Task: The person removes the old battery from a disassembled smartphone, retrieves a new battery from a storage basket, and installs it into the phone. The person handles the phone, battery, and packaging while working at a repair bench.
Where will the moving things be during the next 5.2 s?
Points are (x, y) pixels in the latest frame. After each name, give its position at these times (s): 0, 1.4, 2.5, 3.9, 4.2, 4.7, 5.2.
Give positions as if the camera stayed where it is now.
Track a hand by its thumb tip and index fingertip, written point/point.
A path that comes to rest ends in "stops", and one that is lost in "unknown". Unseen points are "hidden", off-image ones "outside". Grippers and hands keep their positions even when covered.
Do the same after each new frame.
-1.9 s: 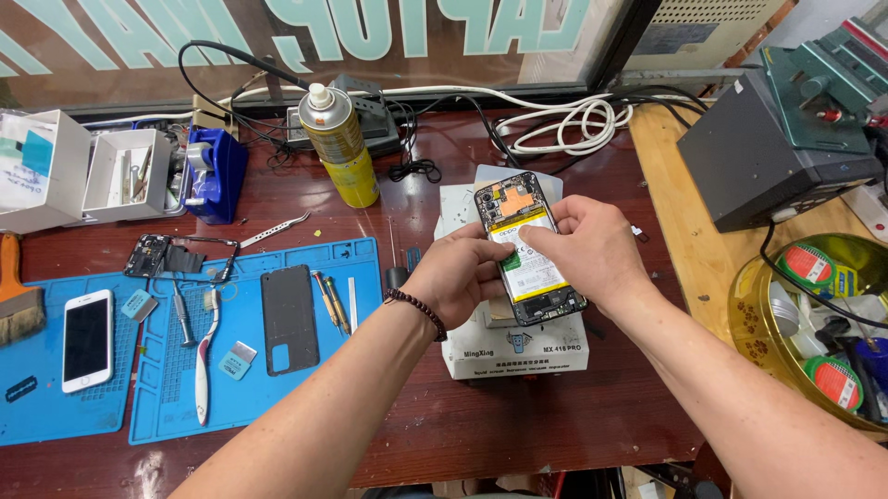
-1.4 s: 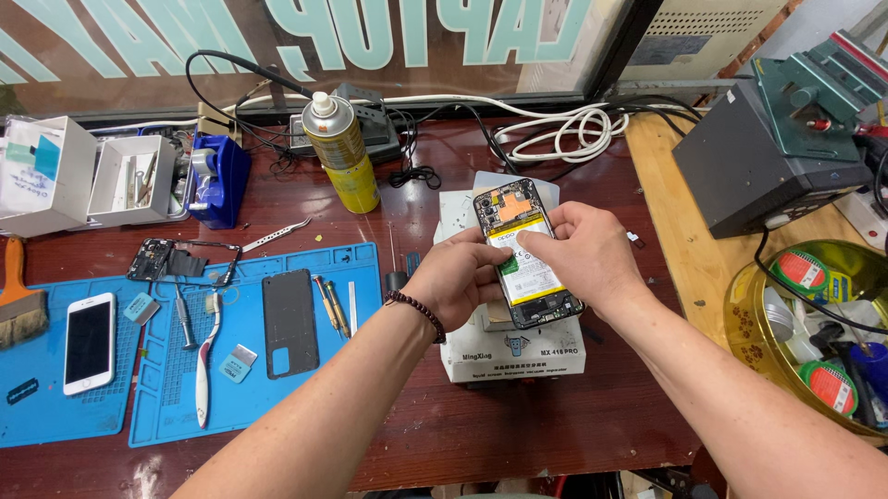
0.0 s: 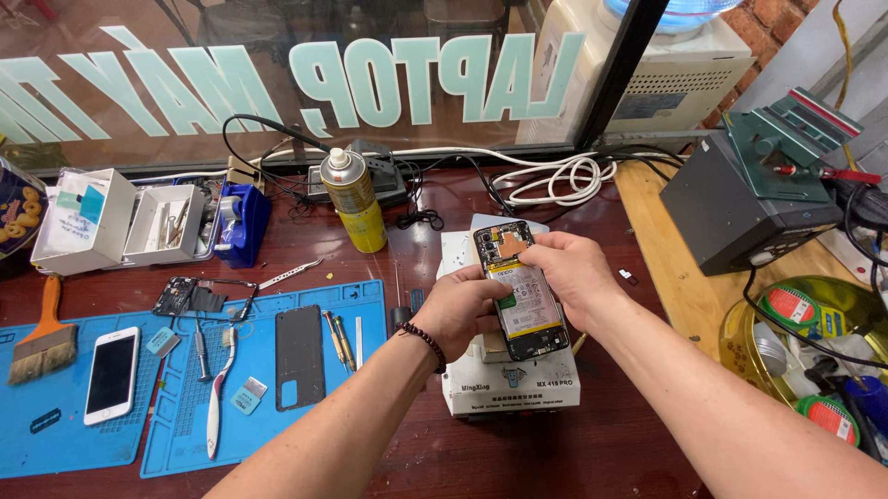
opened black smartphone: (520, 291) (523, 285) (516, 275) (529, 265) stops
yellow-edged phone battery: (523, 299) (527, 293) (520, 284) (533, 272) (533, 274) (531, 273) (526, 274)
left hand: (507, 286)/(516, 275) (513, 281)/(517, 260) (506, 262)/(509, 251) (517, 255)/(517, 246) (516, 259)/(516, 248) (516, 253)/(519, 243) (512, 254)/(515, 249)
right hand: (524, 254)/(518, 246) (503, 253)/(505, 236) (502, 240)/(482, 207) (511, 235)/(487, 202) (514, 241)/(482, 205) (518, 239)/(510, 224) (508, 238)/(501, 230)

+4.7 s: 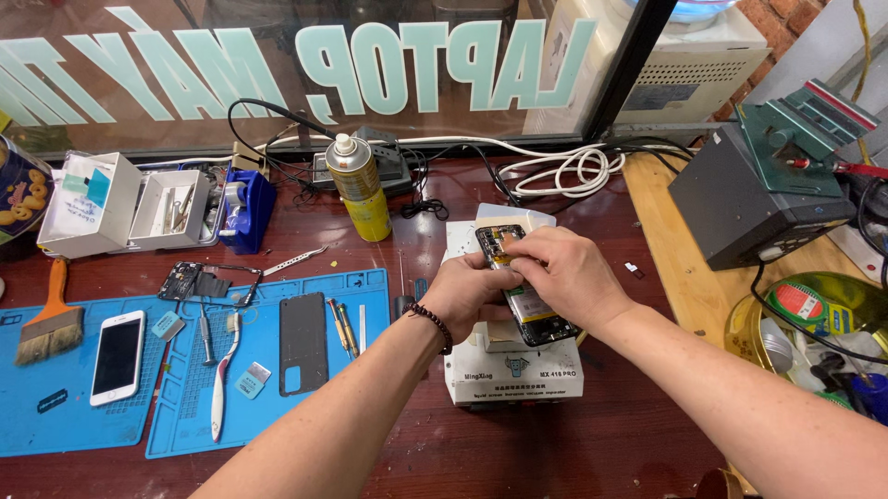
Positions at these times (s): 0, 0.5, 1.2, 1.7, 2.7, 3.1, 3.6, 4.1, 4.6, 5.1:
opened black smartphone: (527, 286) (522, 284) (521, 280) (525, 283) (525, 276) (524, 275) (528, 266) (531, 270) (533, 261) (511, 227)
yellow-edged phone battery: (530, 295) (525, 295) (525, 285) (529, 288) (529, 283) (528, 281) (530, 273) (537, 280) (539, 275) hidden
left hand: (516, 275)/(520, 264) (512, 276)/(515, 270) (509, 273)/(512, 265) (514, 277)/(516, 268) (517, 271)/(519, 259) (516, 269)/(520, 257) (518, 262)/(524, 251) (520, 261)/(526, 255) (530, 248)/(532, 243) (482, 220)/(466, 165)
right hand: (518, 263)/(511, 248) (509, 261)/(501, 252) (532, 248)/(525, 216) (536, 253)/(513, 215) (540, 252)/(531, 242) (537, 247)/(531, 241) (549, 231)/(545, 218) (542, 231)/(533, 229) (538, 224)/(530, 219) (545, 264)/(510, 220)

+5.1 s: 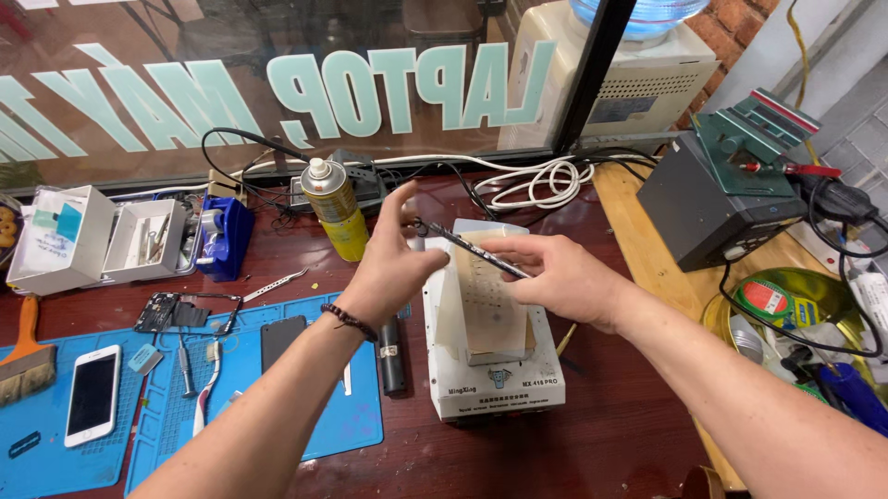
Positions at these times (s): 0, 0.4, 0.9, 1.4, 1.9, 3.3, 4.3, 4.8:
opened black smartphone: (476, 252) (489, 270) (501, 274) (486, 280) (492, 274) (494, 269) stops
left hand: (448, 247)/(430, 194) (466, 276)/(461, 257) (464, 266)/(462, 252) (452, 270)/(450, 256) (459, 265)/(455, 250) (462, 259)/(457, 246) stops
right hand: (509, 288)/(475, 246) (520, 290)/(482, 264) (494, 258)/(488, 253) (467, 250)/(475, 256) (475, 243)/(478, 247) (480, 238)/(483, 242) (482, 234)/(485, 240) (485, 232)/(488, 238)

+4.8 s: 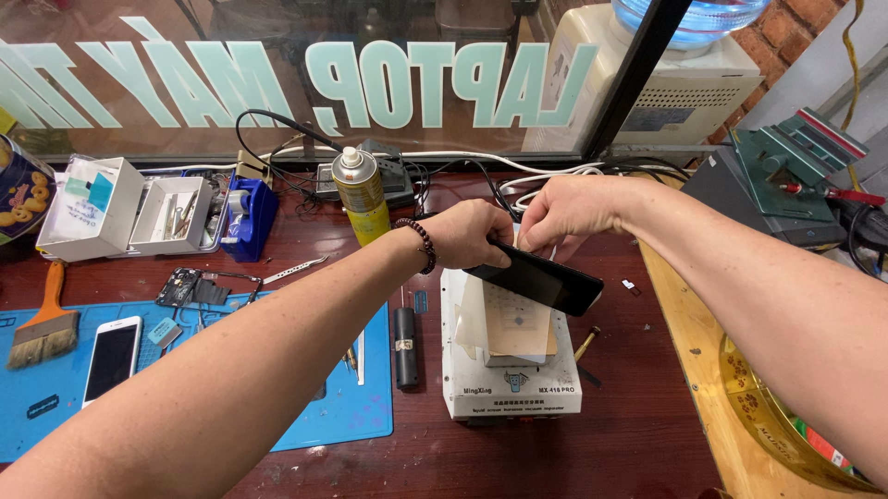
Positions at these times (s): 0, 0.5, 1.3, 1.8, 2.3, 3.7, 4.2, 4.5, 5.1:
opened black smartphone: (537, 280) (537, 280) (538, 279) (538, 274) (533, 236) (534, 280) (523, 252) (530, 251) (513, 264)
yellow-edged phone battery: hidden hidden hidden hidden hidden (549, 290) (548, 252) (553, 259) (539, 277)
left hand: (504, 266)/(500, 252) (503, 265)/(499, 252) (507, 264)/(501, 251) (511, 262)/(505, 245) (520, 212)/(544, 234) (526, 244)/(555, 256) (517, 224)/(553, 237) (524, 221)/(550, 236) (539, 228)/(556, 237)
right hand: (527, 245)/(528, 250) (527, 245)/(526, 251) (530, 245)/(531, 250) (549, 277)/(547, 261) (563, 257)/(568, 245) (570, 247)/(552, 196) (549, 272)/(548, 249) (552, 261)/(554, 253) (545, 241)/(536, 240)

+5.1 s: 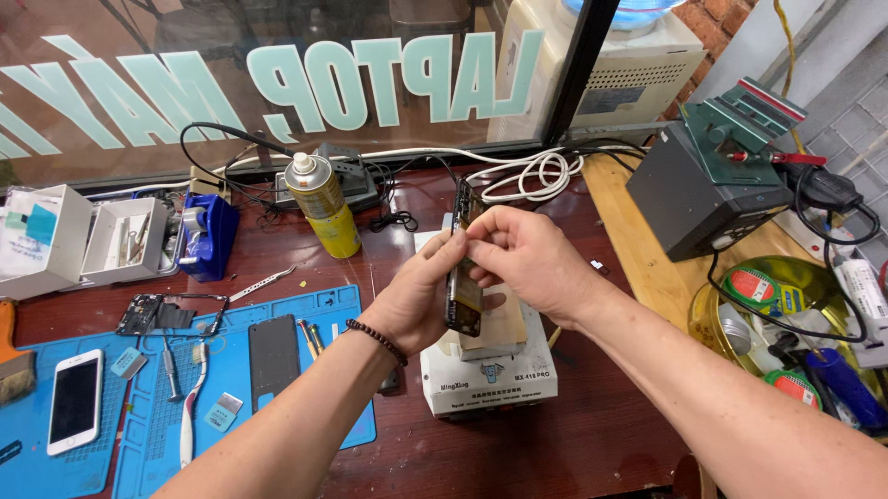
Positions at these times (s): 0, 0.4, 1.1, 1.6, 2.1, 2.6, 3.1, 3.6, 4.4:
opened black smartphone: (461, 263) (467, 244) (484, 265) (473, 255) (456, 264) (469, 274) (488, 301) stops
yellow-edged phone battery: (469, 279) (481, 273) (505, 262) (506, 238) (512, 241) (559, 239) (602, 214) (677, 256) (816, 306)
left hand: (463, 234)/(483, 240) (487, 239)/(482, 221) (502, 251)/(525, 274) (484, 240)/(520, 239) (473, 259)/(491, 247) (490, 272)/(486, 267) (511, 265)/(467, 254) (653, 239)/(636, 233) (797, 288)/(774, 288)
right hand: (471, 245)/(464, 244) (492, 216)/(478, 241) (494, 230)/(508, 263) (511, 197)/(535, 219) (517, 224)/(505, 209) (565, 229)/(553, 220) (601, 228)/(606, 211) (695, 242)/(681, 244) (819, 301)/(806, 300)

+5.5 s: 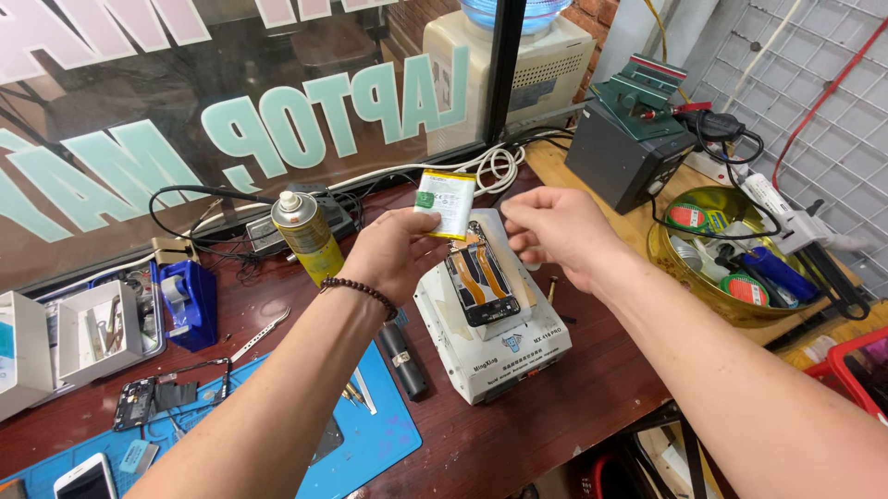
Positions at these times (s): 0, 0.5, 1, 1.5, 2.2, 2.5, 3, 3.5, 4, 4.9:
yellow-edged phone battery: (444, 204) (516, 265) (522, 264) (522, 264) hidden hidden hidden hidden hidden hidden
left hand: (431, 216)/(436, 211) (501, 261)/(487, 261) (521, 225)/(502, 237) (823, 303)/(813, 336) unknown
right hand: (509, 208)/(508, 213) (539, 255)/(536, 258) (557, 217)/(549, 235) outside/(795, 313) unknown

